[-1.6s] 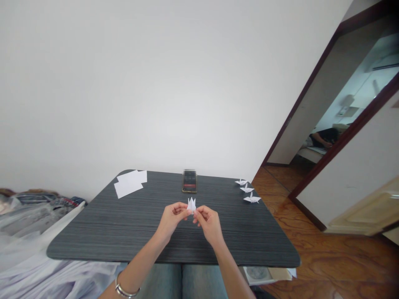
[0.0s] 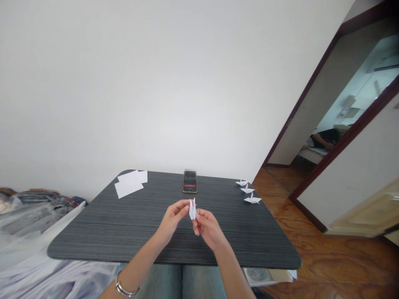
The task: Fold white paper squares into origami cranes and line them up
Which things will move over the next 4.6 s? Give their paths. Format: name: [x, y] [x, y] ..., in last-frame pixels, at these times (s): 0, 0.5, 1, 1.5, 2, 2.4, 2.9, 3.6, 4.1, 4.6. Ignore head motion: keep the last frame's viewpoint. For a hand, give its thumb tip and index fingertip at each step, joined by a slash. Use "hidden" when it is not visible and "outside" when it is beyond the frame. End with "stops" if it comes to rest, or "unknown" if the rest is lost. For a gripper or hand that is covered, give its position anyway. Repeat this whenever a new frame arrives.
left hand: [191, 207]/[195, 204] [194, 213]/[192, 214] [193, 208]/[191, 211] [193, 205]/[191, 211] [191, 204]/[192, 205] [193, 209]/[192, 214] [195, 211]/[194, 211] [196, 217]/[196, 218] [196, 217]/[197, 218] [195, 217]/[193, 218]
right hand: [195, 214]/[195, 221] [192, 220]/[191, 223] [192, 215]/[192, 215] [192, 214]/[191, 216] [193, 212]/[192, 215] [196, 211]/[196, 214] [197, 211]/[195, 214] [200, 212]/[196, 209] [199, 213]/[197, 211] [200, 213]/[197, 215]

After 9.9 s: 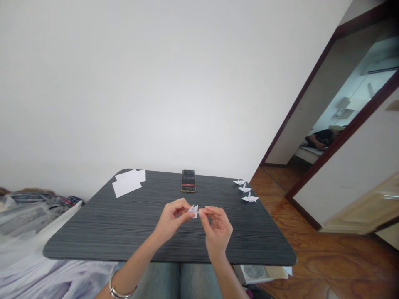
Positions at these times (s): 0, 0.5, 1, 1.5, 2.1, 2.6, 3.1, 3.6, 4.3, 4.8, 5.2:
white origami paper crane: [194, 211] [193, 210] [194, 211] [193, 210] [192, 207] [191, 203] [193, 204] stops
left hand: [195, 214]/[193, 216] [195, 213]/[192, 216] [196, 214]/[193, 217] [197, 213]/[193, 217] [195, 210]/[191, 217] [194, 207]/[188, 204] [193, 207]/[188, 205] [193, 209]/[190, 211] [193, 210]/[191, 211] [194, 210]/[188, 210] [194, 209]/[186, 206]
right hand: [202, 214]/[205, 210] [199, 212]/[197, 210] [201, 213]/[199, 214] [200, 207]/[198, 214] [197, 208]/[195, 212] [197, 209]/[197, 208] [197, 209]/[196, 209] [196, 209]/[196, 209] [196, 211]/[195, 212] [196, 211]/[194, 213] [197, 208]/[196, 208]

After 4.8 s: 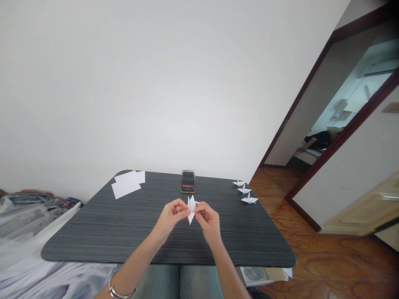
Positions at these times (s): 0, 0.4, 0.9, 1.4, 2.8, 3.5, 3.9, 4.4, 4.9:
right hand: [195, 213]/[193, 215] [196, 209]/[195, 209] [194, 210]/[193, 212] [197, 208]/[197, 204] [200, 209]/[197, 209] [202, 208]/[197, 211] [199, 207]/[197, 213] [202, 203]/[198, 207] [195, 208]/[195, 213]

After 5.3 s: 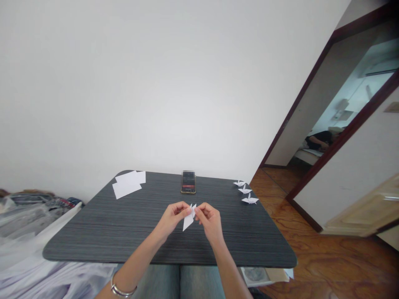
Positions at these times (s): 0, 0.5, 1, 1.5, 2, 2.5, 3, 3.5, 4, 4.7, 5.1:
white origami paper crane: [190, 216] [190, 213] [192, 213] [192, 213] [191, 209] [193, 208] [192, 207] [192, 209] [193, 211] [190, 210] [190, 209]
left hand: [193, 210]/[191, 215] [191, 208]/[189, 200] [192, 210]/[192, 207] [190, 208]/[190, 207] [186, 206]/[186, 203] [191, 213]/[194, 205] [193, 209]/[194, 207] [193, 209]/[192, 208] [192, 214]/[194, 209] [184, 212]/[188, 211] [186, 210]/[188, 213]

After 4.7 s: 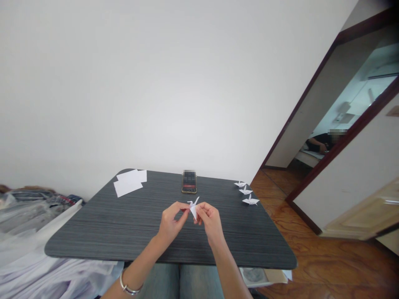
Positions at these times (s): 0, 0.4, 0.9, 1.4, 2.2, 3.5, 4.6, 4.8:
left hand: [187, 210]/[190, 210] [189, 209]/[191, 212] [192, 208]/[191, 209] [192, 207]/[189, 206] [192, 207]/[190, 205] [192, 217]/[193, 199] [190, 211]/[187, 221] [190, 211]/[187, 221]
right hand: [196, 206]/[195, 213] [196, 207]/[196, 212] [197, 206]/[197, 206] [196, 208]/[196, 208] [195, 209]/[195, 210] [198, 207]/[196, 218] [202, 207]/[204, 217] [203, 207]/[205, 219]

